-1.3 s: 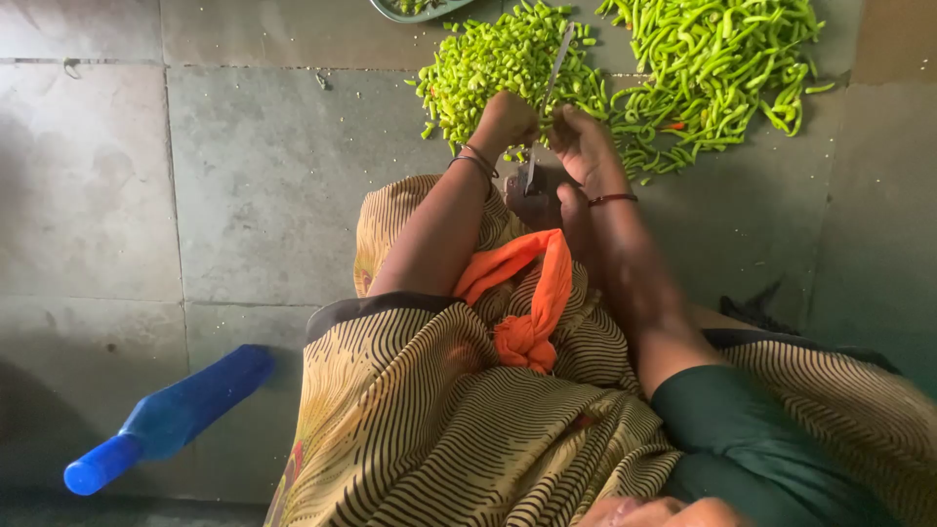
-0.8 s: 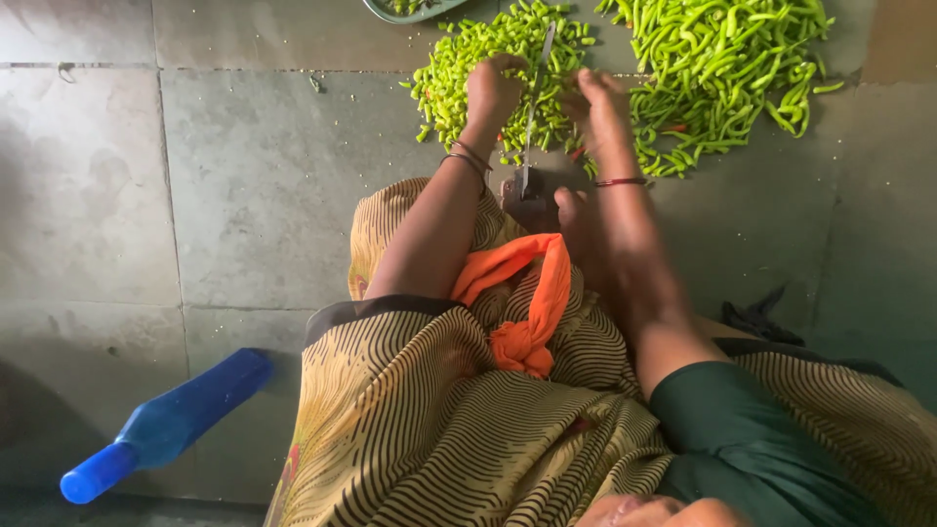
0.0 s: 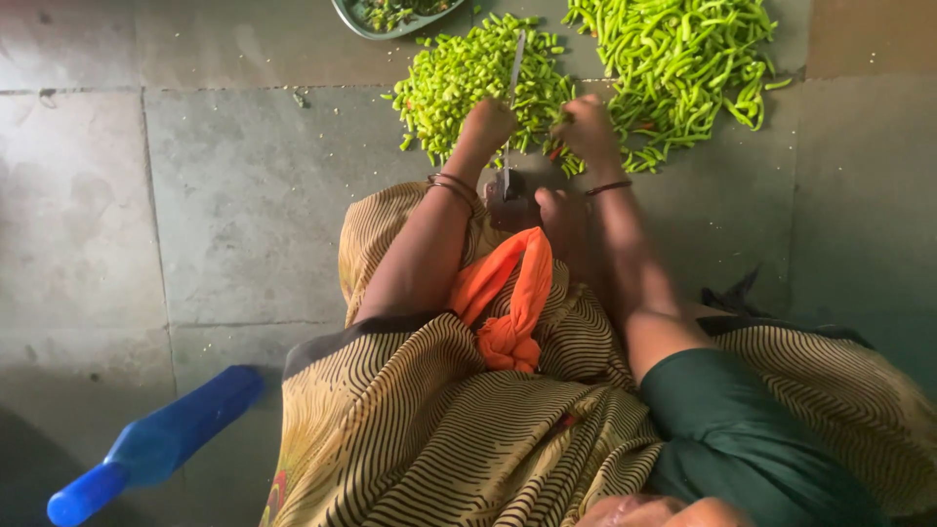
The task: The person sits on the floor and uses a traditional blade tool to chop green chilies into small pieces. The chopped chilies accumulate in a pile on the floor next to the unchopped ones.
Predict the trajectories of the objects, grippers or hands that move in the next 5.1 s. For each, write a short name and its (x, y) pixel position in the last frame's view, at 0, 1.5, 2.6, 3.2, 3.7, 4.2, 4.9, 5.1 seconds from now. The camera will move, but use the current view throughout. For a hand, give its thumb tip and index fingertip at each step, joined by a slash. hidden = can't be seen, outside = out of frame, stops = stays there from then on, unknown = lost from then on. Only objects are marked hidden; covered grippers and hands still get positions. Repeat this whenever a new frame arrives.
bunch of green chilies: (564, 120) (514, 130) (511, 109) (511, 90) hidden hidden hidden hidden
bunch of green chilies: hidden hidden hidden hidden (563, 139) (550, 127) (513, 129) (510, 131)
left hand: (507, 107)/(503, 115) (493, 136)/(491, 131) (497, 108)/(497, 102) (489, 84)/(495, 77) (476, 83)/(480, 75) (465, 71)/(469, 68) (487, 146)/(487, 147) (491, 140)/(487, 139)
right hand: (558, 131)/(567, 116) (535, 118)/(537, 116) (530, 104)/(532, 100) (535, 87)/(536, 79) (557, 142)/(567, 127) (535, 131)/(553, 127) (525, 116)/(526, 112) (525, 122)/(527, 118)

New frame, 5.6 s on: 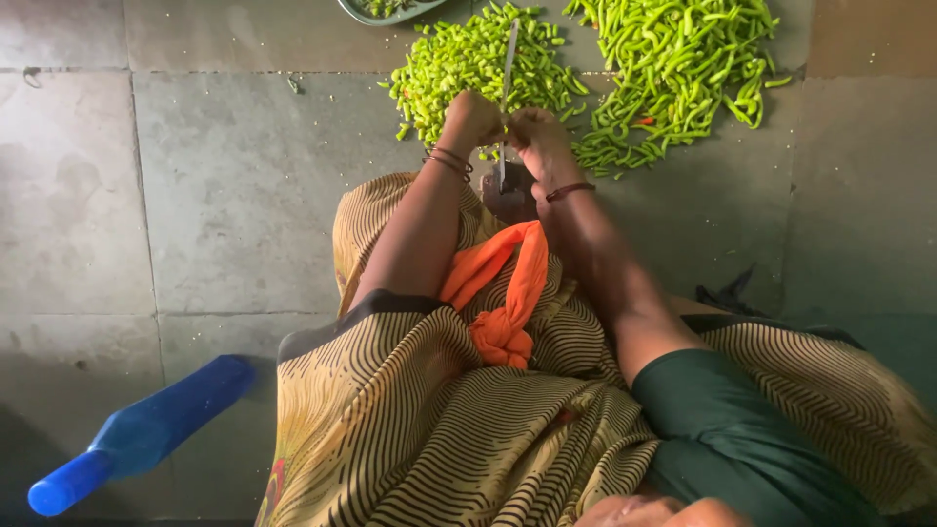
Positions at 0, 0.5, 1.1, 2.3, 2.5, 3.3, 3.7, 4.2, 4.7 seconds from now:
bunch of green chilies: hidden hidden (566, 141) (512, 125) (509, 128) (511, 126) (513, 103) (507, 128) hidden
left hand: (503, 122)/(495, 123) (493, 75)/(477, 72) (504, 331)/(521, 305) (492, 137)/(490, 137) (498, 129)/(495, 129) (505, 129)/(494, 131) (503, 97)/(501, 97) (493, 123)/(489, 126) (487, 61)/(491, 49)
right hand: (516, 116)/(517, 115) (561, 80)/(563, 72) (560, 151)/(566, 134) (526, 117)/(525, 115) (521, 119)/(518, 119) (514, 119)/(517, 115) (526, 97)/(525, 95) (517, 117)/(517, 117) (593, 94)/(586, 105)

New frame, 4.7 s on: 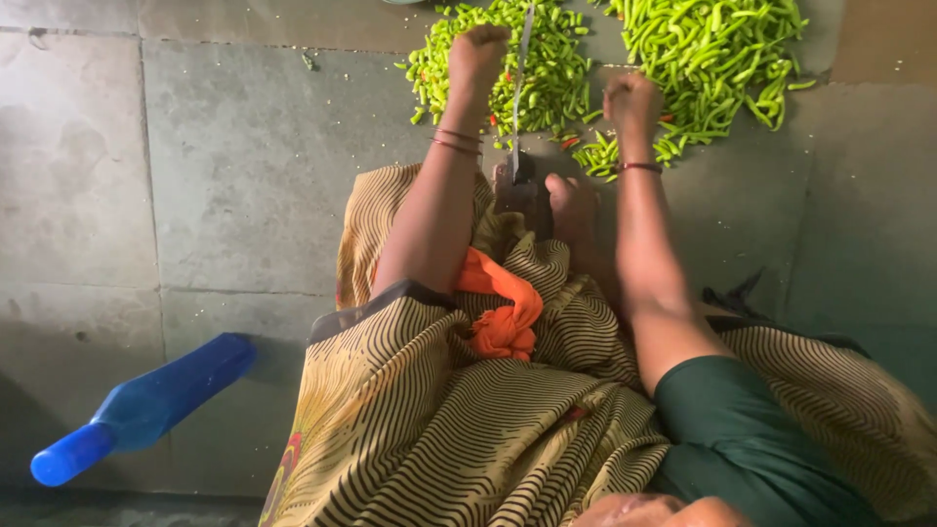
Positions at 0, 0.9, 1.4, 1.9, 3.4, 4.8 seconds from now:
bunch of green chilies: hidden (537, 97) (521, 105) (519, 108) hidden hidden
left hand: (501, 45)/(506, 32) (515, 96)/(520, 89) (507, 106)/(507, 104) (516, 99)/(507, 102) (450, 99)/(411, 84) (490, 37)/(487, 29)
right hand: (606, 83)/(599, 95) (545, 100)/(555, 89) (527, 105)/(527, 96) (534, 103)/(533, 97) (562, 125)/(590, 85) (604, 110)/(590, 104)

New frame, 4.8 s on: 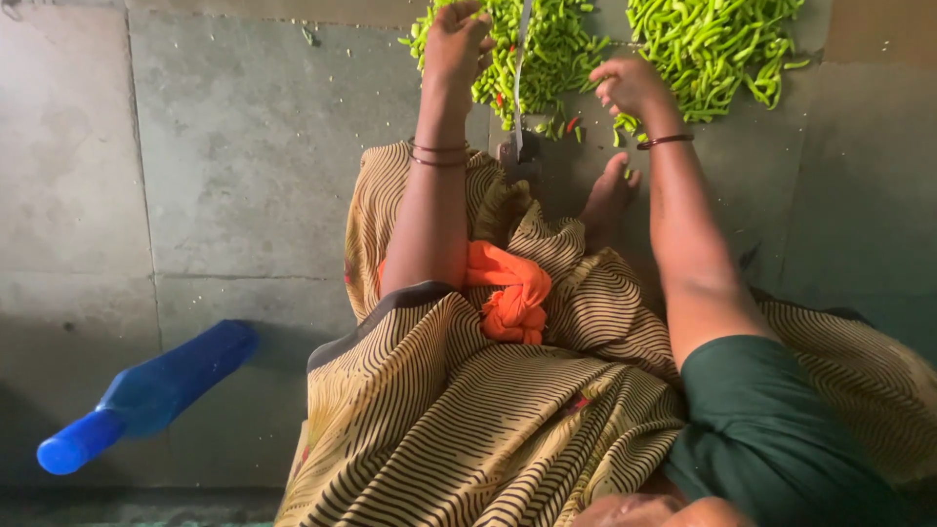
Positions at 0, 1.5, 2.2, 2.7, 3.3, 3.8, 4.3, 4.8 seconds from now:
bunch of green chilies: (602, 85) (615, 87) (528, 76) (517, 80) (519, 54) (518, 88) (510, 41) hidden
left hand: (486, 15)/(483, 5) (529, 120)/(524, 118) (517, 62)/(515, 67) (507, 96)/(497, 89) (497, 38)/(502, 30) (505, 96)/(498, 92) (483, 38)/(493, 19) (492, 25)/(492, 22)
right hand: (604, 90)/(589, 84) (608, 97)/(611, 86) (543, 82)/(540, 73) (529, 70)/(529, 63) (539, 51)/(537, 45) (525, 73)/(524, 74) (532, 31)/(530, 20) (577, 39)/(575, 36)

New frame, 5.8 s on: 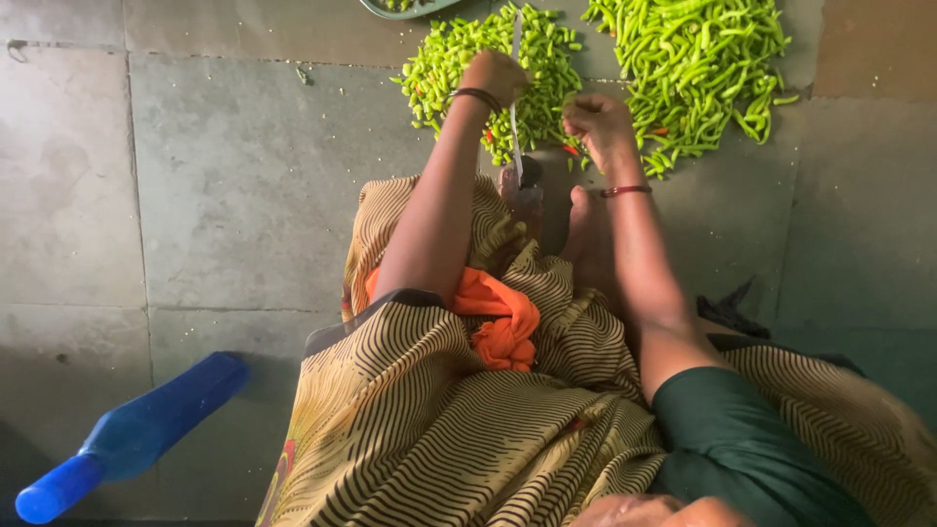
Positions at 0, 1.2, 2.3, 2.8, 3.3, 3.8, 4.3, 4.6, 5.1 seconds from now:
bunch of green chilies: (572, 114) (516, 73) (536, 99) (525, 96) (533, 86) (517, 100) (510, 114) (511, 80) hidden
left hand: (525, 91)/(525, 81) (493, 76)/(505, 66) (520, 92)/(520, 88) (515, 94)/(518, 89) (517, 97)/(524, 73) (509, 112)/(498, 107) (510, 109)/(499, 118) (493, 68)/(492, 67) (486, 34)/(493, 27)
right hand: (568, 109)/(570, 104) (530, 73)/(529, 65) (551, 110)/(551, 99) (519, 107)/(529, 89) (552, 83)/(550, 75) (522, 101)/(521, 90) (522, 103)/(521, 100) (521, 81)/(520, 74) (627, 153)/(650, 123)

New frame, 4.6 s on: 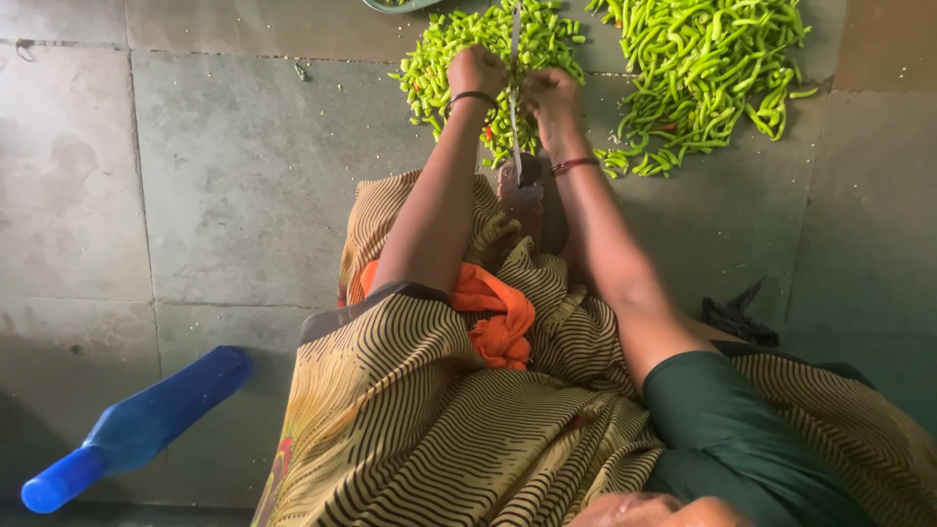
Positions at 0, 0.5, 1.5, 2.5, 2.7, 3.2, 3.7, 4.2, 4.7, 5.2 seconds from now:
bunch of green chilies: hidden (648, 151) (552, 102) (514, 112) (514, 81) (514, 117) hidden hidden hidden hidden
bunch of green chilies: hidden hidden hidden hidden hidden hidden hidden hidden (570, 97) (524, 99)
left hand: (497, 67)/(496, 66) (489, 33)/(496, 26) (560, 118)/(545, 97) (505, 112)/(497, 110) (500, 82)/(497, 74) (510, 113)/(506, 114) (486, 81)/(484, 78) (502, 137)/(500, 140) (500, 61)/(502, 71) (525, 101)/(523, 87)
right hand: (525, 81)/(524, 73) (633, 152)/(657, 121) (564, 98)/(554, 91) (523, 104)/(523, 101) (525, 78)/(527, 75) (524, 105)/(525, 103) (554, 62)/(553, 50) (586, 119)/(583, 117) (556, 103)/(568, 97) (538, 96)/(534, 95)

